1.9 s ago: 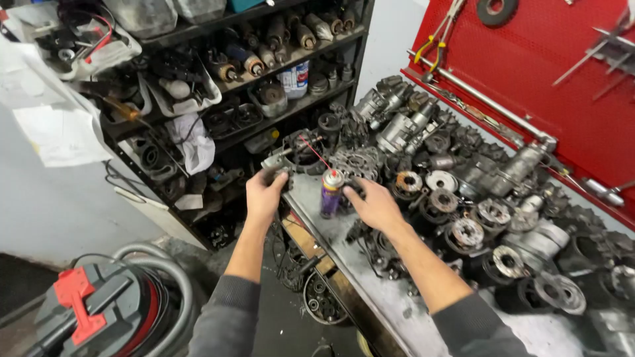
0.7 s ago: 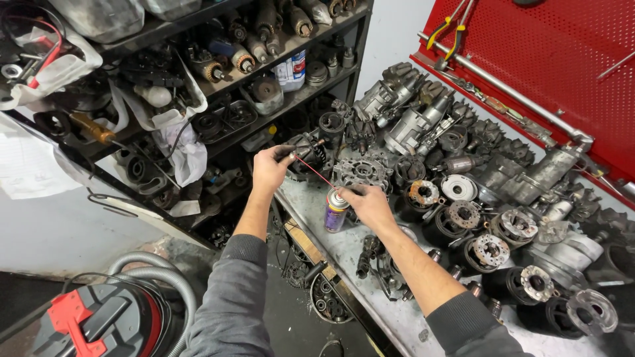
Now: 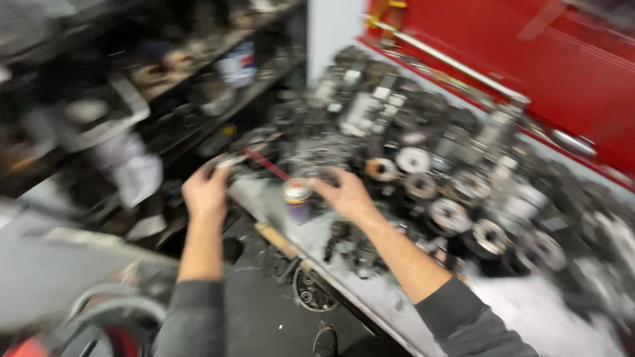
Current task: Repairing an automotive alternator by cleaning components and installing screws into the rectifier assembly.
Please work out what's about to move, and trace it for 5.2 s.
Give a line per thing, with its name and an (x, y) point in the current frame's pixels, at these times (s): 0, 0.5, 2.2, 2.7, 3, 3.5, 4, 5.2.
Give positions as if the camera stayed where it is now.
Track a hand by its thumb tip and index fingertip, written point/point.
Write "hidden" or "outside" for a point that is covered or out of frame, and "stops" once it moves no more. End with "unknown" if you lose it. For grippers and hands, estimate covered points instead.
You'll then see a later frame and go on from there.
small metal screws: (228, 163) hidden outside outside outside outside outside outside
right hand: (309, 185)/(319, 173) outside/(462, 344) outside outside outside outside outside unknown

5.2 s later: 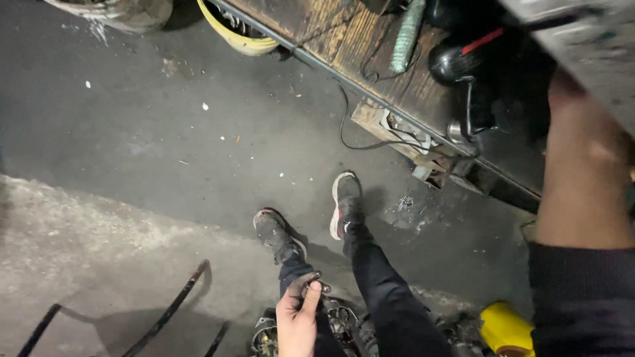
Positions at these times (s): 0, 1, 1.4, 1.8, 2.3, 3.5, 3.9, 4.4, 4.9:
small metal screws: (317, 285) (336, 267) (389, 210) (386, 225) hidden hidden hidden hidden hidden
left hand: (316, 285)/(318, 275) (337, 269)/(339, 256) (393, 217)/(397, 214) (393, 228)/(395, 232) (516, 95)/(459, 76) (459, 69)/(452, 52) (448, 69)/(441, 48) (454, 71)/(447, 40) (436, 76)/(425, 26)

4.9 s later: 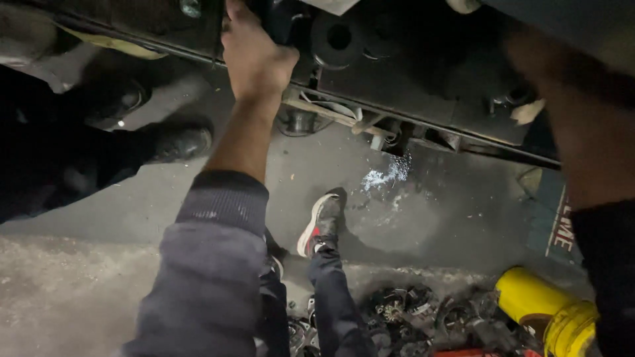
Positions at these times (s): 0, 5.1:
right hand: (485, 4)/(496, 3) (271, 344)/(267, 317)

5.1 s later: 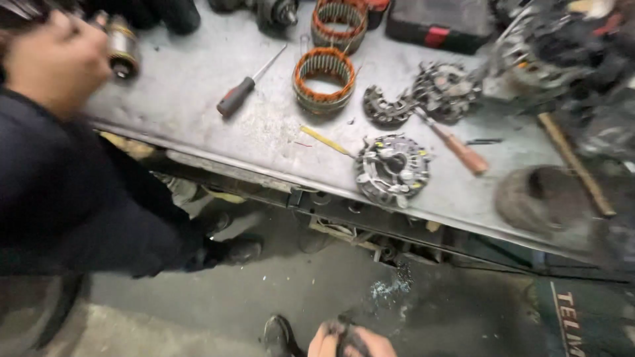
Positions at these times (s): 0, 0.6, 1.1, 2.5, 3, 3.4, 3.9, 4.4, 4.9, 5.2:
small metal screws: hidden hidden (475, 302) (474, 266) (479, 269) (483, 271) (513, 280) (471, 281) (401, 251) (380, 251)
dark grey cloth: (349, 339) (449, 340) (483, 329) (498, 291) (499, 285) (514, 297) (515, 312) (584, 244) stops
right hand: (353, 338)/(349, 328) (445, 329)/(450, 314) (476, 306)/(479, 303) (501, 294)/(505, 272) (507, 265)/(520, 274) (528, 282)/(526, 266) (540, 283)/(531, 271) (493, 294)/(494, 279) (465, 233)/(471, 221) (447, 210)/(452, 202)

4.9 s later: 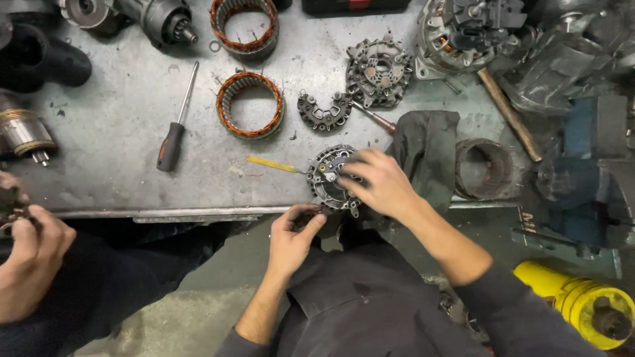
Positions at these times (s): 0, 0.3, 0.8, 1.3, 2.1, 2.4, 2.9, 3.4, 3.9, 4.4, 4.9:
small metal screws: (308, 217) (294, 223) (292, 223) (292, 225) (318, 165) (317, 166) (317, 164) (316, 166) (315, 165) (297, 165) (311, 180)
screwdriver with reddish-brown handle: (375, 117) (375, 117) (375, 117) (375, 117) (375, 117) (375, 117) (375, 117) (375, 117) (375, 117) (377, 116) (424, 91)
left hand: (323, 218)/(320, 209) (310, 222)/(307, 215) (308, 221)/(303, 216) (309, 225)/(304, 217) (326, 165)/(320, 158) (326, 167)/(321, 159) (326, 164)/(321, 157) (325, 165)/(320, 159) (324, 167)/(321, 158) (292, 169)/(287, 161) (312, 184)/(306, 175)
right hand: (345, 184)/(348, 170) (330, 167)/(331, 157) (347, 159)/(336, 156) (344, 163)/(338, 144) (389, 226)/(393, 216) (384, 217)/(391, 207) (371, 200)/(373, 193) (369, 201)/(373, 192) (370, 197)/(372, 187) (391, 136)/(395, 127) (414, 104)/(421, 92)

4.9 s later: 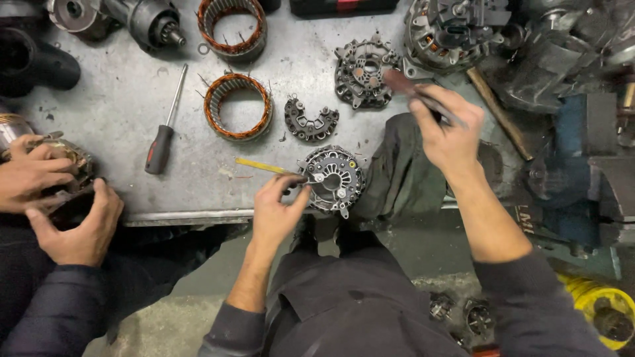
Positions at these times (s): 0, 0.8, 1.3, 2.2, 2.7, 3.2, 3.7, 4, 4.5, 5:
small metal screws: (306, 183) (342, 217) (311, 161) hidden hidden hidden hidden hidden hidden hidden
dark grey cloth: (402, 171) (402, 171) (402, 171) (364, 176) (350, 174) (346, 182) (344, 181) (348, 175) stops
screwdriver with reddish-brown handle: (419, 94) (354, 184) (388, 142) (349, 169) (344, 163) (380, 224) (390, 211) (388, 204) stops
left hand: (306, 187)/(301, 178) (351, 228)/(348, 186) (315, 166)/(304, 155) (317, 204)/(306, 186) (315, 200)/(307, 195) (299, 199)/(295, 191) (300, 211)/(305, 189) (310, 217)/(308, 215) (301, 207)/(306, 182) (308, 213)/(312, 192)
right hand: (409, 107)/(417, 94) (359, 195)/(366, 165) (403, 100)/(392, 108) (310, 171)/(318, 159) (297, 157)/(318, 151) (342, 218)/(355, 207) (344, 216)/(360, 186) (350, 208)/(358, 182) stops

